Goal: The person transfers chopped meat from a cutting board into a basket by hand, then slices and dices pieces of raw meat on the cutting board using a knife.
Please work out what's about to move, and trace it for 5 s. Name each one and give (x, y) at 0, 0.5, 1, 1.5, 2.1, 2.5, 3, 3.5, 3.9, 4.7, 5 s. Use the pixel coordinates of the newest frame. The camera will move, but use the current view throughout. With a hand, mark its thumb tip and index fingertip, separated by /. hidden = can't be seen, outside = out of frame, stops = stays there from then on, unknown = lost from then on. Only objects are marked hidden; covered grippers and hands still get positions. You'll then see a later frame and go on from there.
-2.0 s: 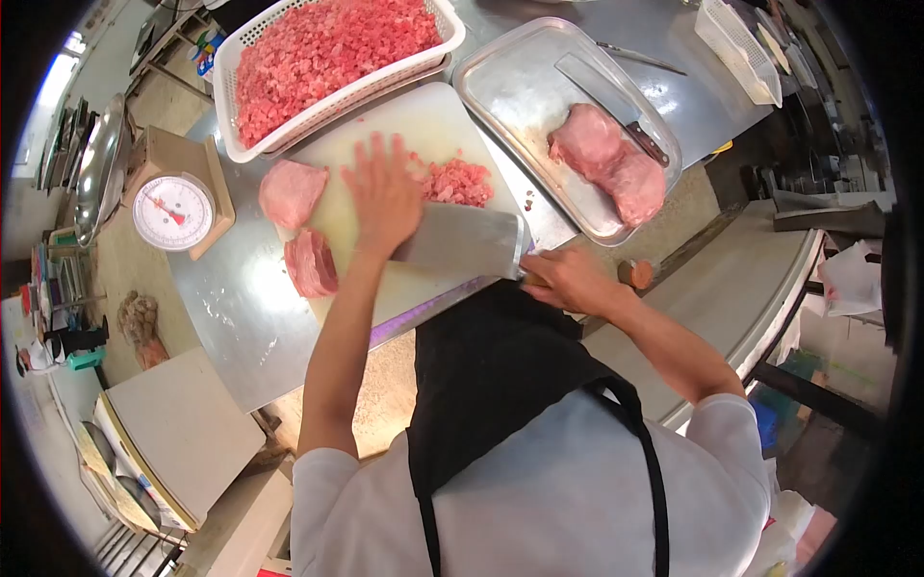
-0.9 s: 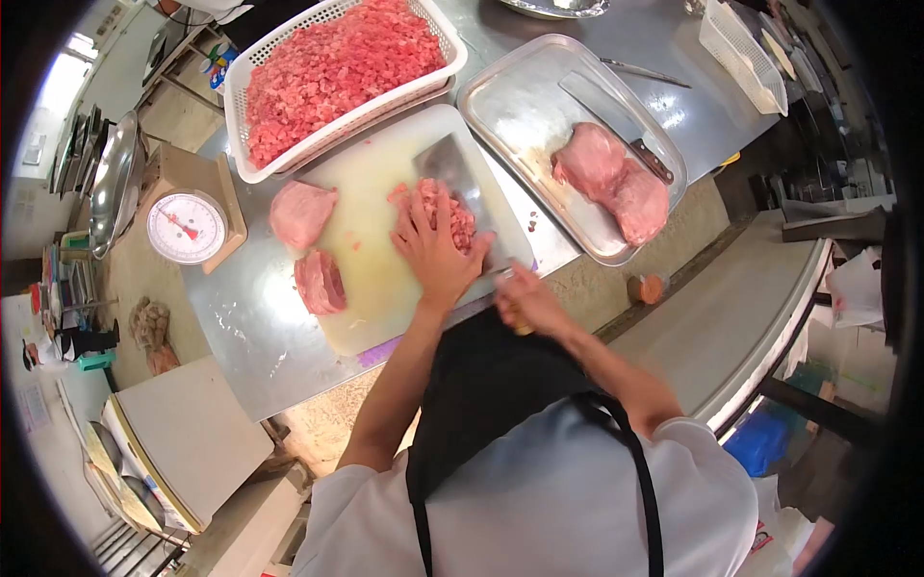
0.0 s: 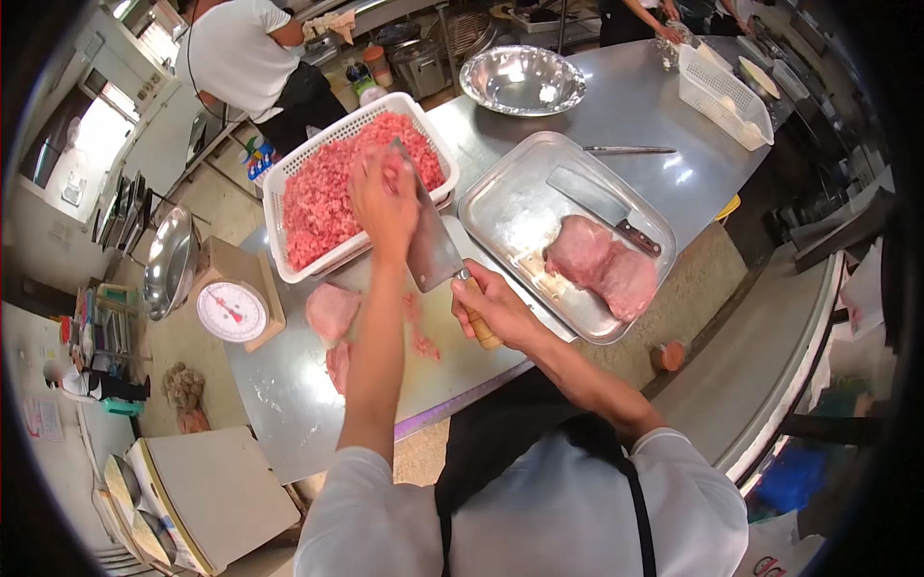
cleaver with wooden handle: (433, 245) (504, 316) (430, 275) (464, 311) (447, 339) (443, 301) (503, 318) (482, 294) (480, 293) (457, 308) (457, 308)
left hand: (405, 168)/(386, 150) (402, 273)/(392, 254) (425, 325)/(384, 299) (425, 323)/(398, 300) (428, 314)/(396, 304) (394, 247)/(372, 228) (385, 153)/(380, 141) (319, 202)/(312, 184) (309, 191)/(300, 183) (318, 229)/(311, 238) (302, 249)/(297, 249)
right hand: (450, 284)/(447, 287) (543, 377)/(539, 370) (484, 316)/(475, 293) (520, 355)/(514, 355) (491, 374)/(490, 376) (478, 346)/(478, 353) (541, 364)/(541, 370) (525, 345)/(521, 348) (532, 349)/(528, 336) (531, 390)/(517, 366) (580, 443)/(559, 411)

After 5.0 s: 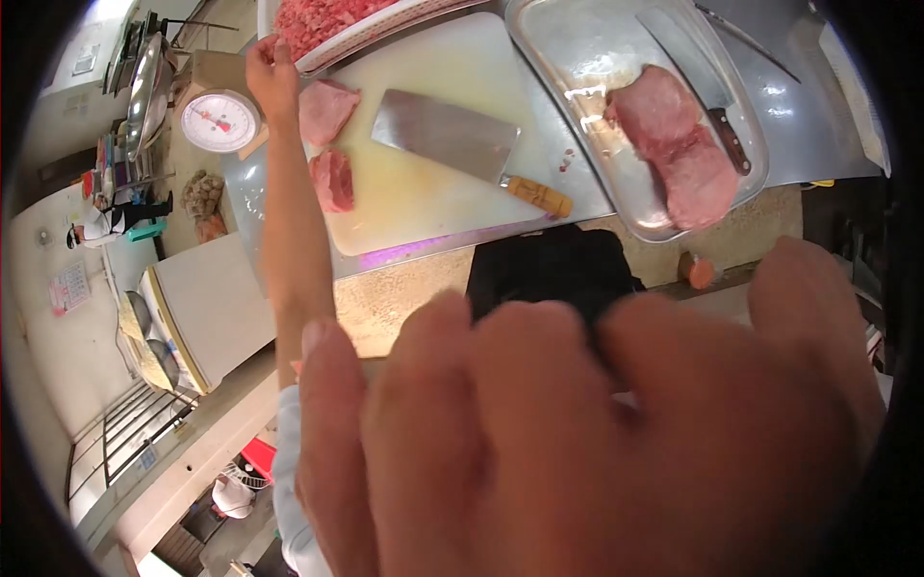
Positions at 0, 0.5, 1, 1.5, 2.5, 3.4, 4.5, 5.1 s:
cleaver with wooden handle: (450, 138) (428, 140) (424, 146) (437, 134) (446, 137) (435, 155) (393, 146) (406, 130)
thick piece of raw meat: (332, 180) (334, 170) (368, 164) (370, 163) (369, 158) (464, 157) (461, 142) (461, 139)
left hand: (281, 46)/(278, 48) (340, 176)/(313, 172) (365, 177)/(328, 158) (373, 177)/(331, 158) (340, 149)/(316, 148) (438, 150)/(437, 122) (425, 148)/(424, 129) (428, 139)/(425, 120)
right hand: (500, 501)/(478, 470) (528, 210)/(515, 172) (489, 225)/(489, 184) (492, 213)/(498, 178) (500, 210)/(507, 204) (496, 243)/(513, 224) (445, 236)/(473, 228) (450, 212)/(477, 203)

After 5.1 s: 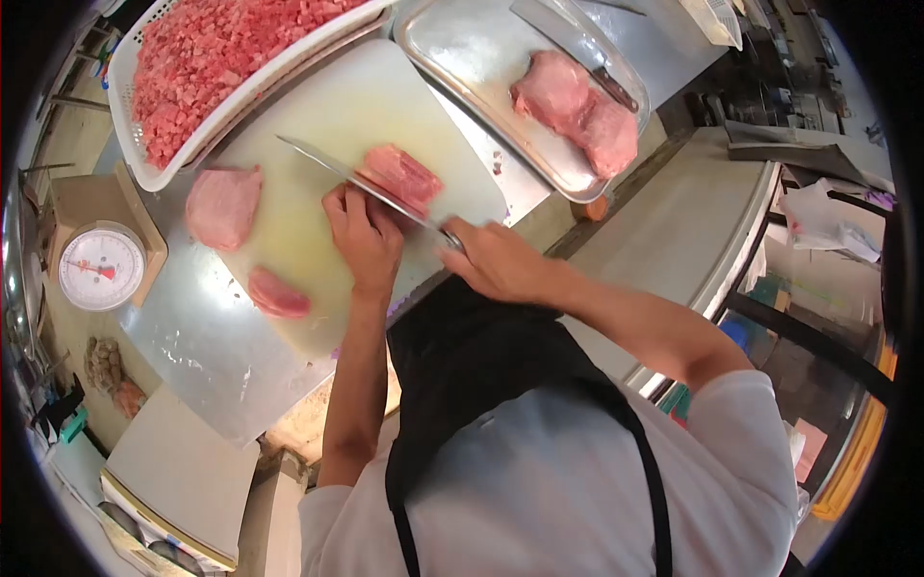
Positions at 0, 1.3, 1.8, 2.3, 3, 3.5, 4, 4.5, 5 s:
cleaver with wooden handle: (367, 186) (368, 198) (384, 222) (354, 199) (411, 114) (470, 108) (444, 156) (380, 141) (394, 142)
thick piece of raw meat: (397, 180) (393, 181) (391, 188) (393, 185) (395, 182) (402, 155) (405, 182) (400, 177) (405, 174)
left hand: (370, 192)/(361, 172) (372, 208)/(364, 188) (367, 217)/(364, 203) (368, 216)/(365, 207) (373, 204)/(342, 192) (410, 181)/(392, 119) (419, 202)/(380, 166) (387, 172)/(380, 166) (384, 170)/(377, 169)
right hand: (438, 257)/(451, 237) (442, 263)/(453, 244) (469, 290)/(477, 268) (429, 261)/(436, 237) (492, 200)/(490, 190) (517, 169)/(513, 180) (515, 201)/(509, 196) (442, 181)/(457, 182) (462, 191)/(478, 199)

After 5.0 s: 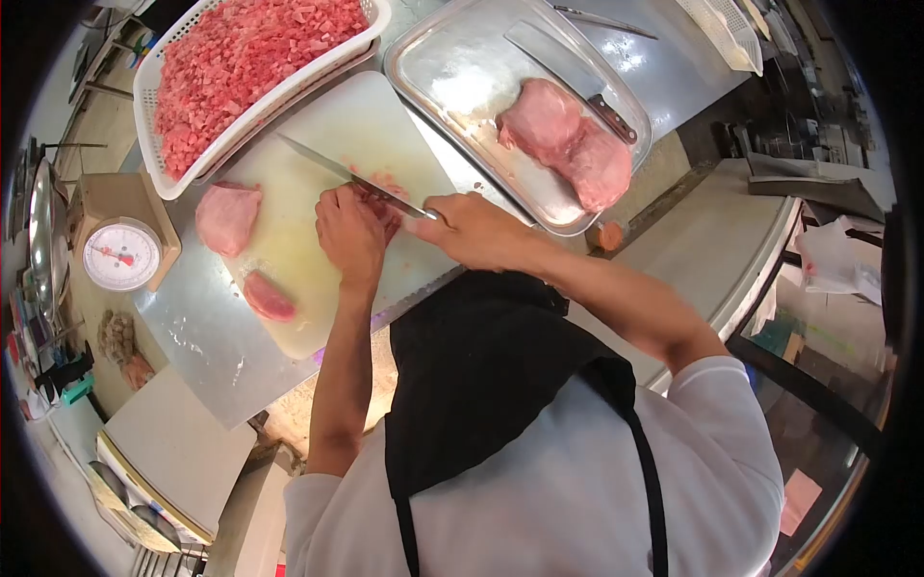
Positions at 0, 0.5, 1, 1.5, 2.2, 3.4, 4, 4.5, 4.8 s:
cleaver with wooden handle: (358, 177) (361, 192) (357, 200) (356, 209) (331, 211) (320, 227) (317, 225) (308, 231) (322, 241)
thick piece of raw meat: (383, 202) (378, 207) (375, 208) (371, 213) (364, 221) (358, 223) (355, 225) stops
left hand: (363, 197)/(358, 196) (355, 205)/(349, 198) (352, 212)/(348, 202) (344, 215)/(342, 203) (337, 228)/(336, 221) (334, 239)/(334, 234) (333, 246)/(330, 240) (331, 248)/(329, 241) (335, 253)/(334, 244)
right hand: (413, 225)/(438, 231) (424, 251)/(445, 249) (415, 259)/(438, 263) (411, 263)/(429, 256) (388, 264)/(411, 252) (376, 282)/(398, 271) (363, 278)/(383, 263) (353, 282)/(376, 274) (372, 305)/(392, 294)

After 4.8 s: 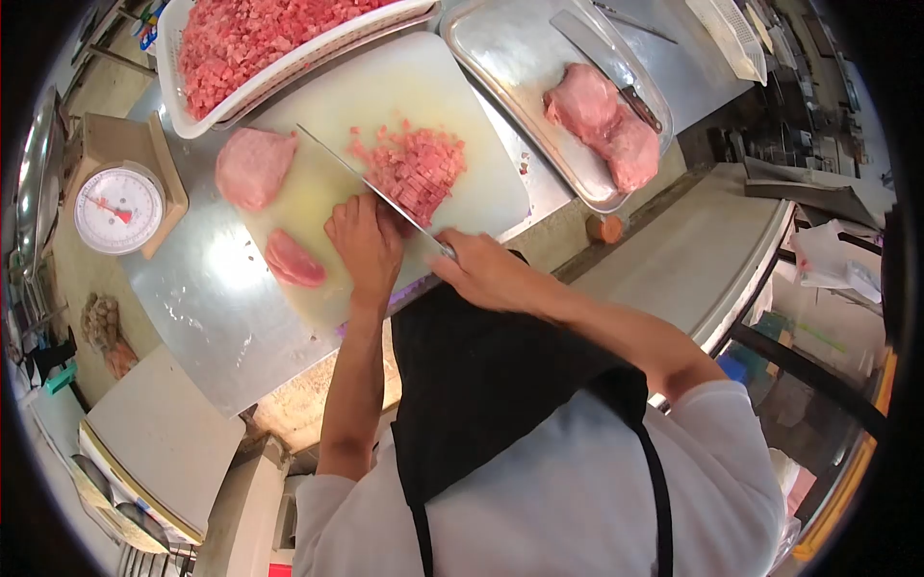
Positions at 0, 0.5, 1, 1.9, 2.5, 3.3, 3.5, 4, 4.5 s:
cleaver with wooden handle: (375, 190) (380, 203) (375, 196) (361, 179) (377, 213) (505, 167) (474, 176) (435, 181) (440, 161)
thick piece of raw meat: (416, 170) (414, 175) (415, 178) (413, 174) (422, 164) (434, 165) (429, 168) (407, 153) (406, 121)
left hand: (381, 209)/(381, 199) (378, 220)/(375, 209) (374, 223)/(371, 215) (376, 224)/(376, 214) (311, 223)/(289, 216) (430, 168)/(399, 128) (461, 208)/(429, 151) (441, 154)/(395, 126) (437, 128)/(384, 92)
right hand: (431, 261)/(446, 255) (440, 269)/(451, 259) (433, 266)/(449, 261) (415, 248)/(423, 245) (475, 288)/(477, 268) (546, 271)/(552, 223) (525, 265)/(519, 239) (473, 237)/(469, 238) (492, 236)/(484, 244)

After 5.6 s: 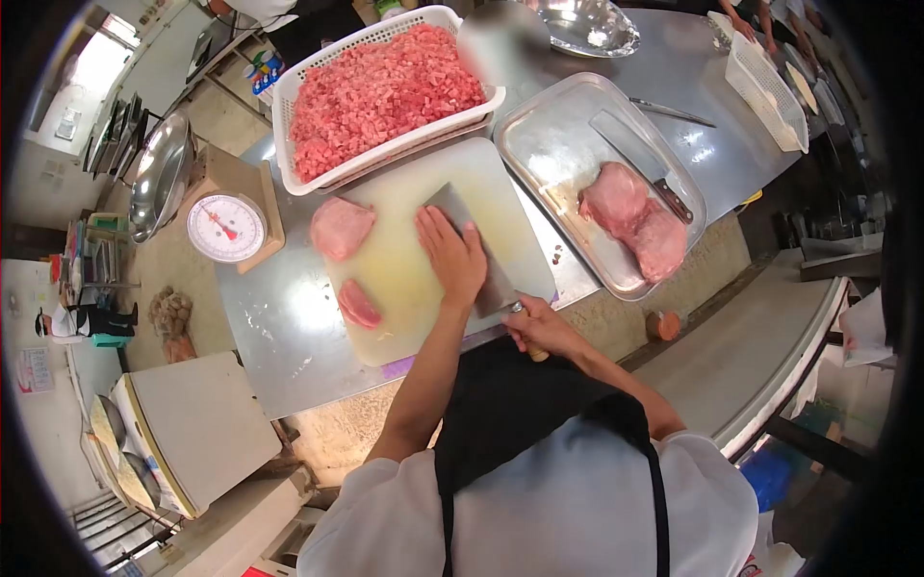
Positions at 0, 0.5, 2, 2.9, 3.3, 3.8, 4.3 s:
cleaver with wooden handle: (476, 252) (510, 236) (498, 210) (484, 210) (490, 211) (487, 240) (450, 229)
small slice of raw meat: (360, 303) (360, 303) (360, 303) (384, 275) (459, 246) (472, 253) (473, 255)
left hand: (469, 224)/(429, 207) (359, 92)/(341, 82) (344, 298)/(326, 302) (395, 290)/(385, 281) (447, 271)/(447, 235) (460, 256)/(457, 243) (460, 255)/(460, 248)
right hand: (502, 318)/(496, 308) (552, 313)/(548, 307) (540, 271)/(541, 265) (529, 276)/(525, 260) (533, 258)/(535, 258) (543, 290)/(548, 287) (497, 272)/(506, 272)

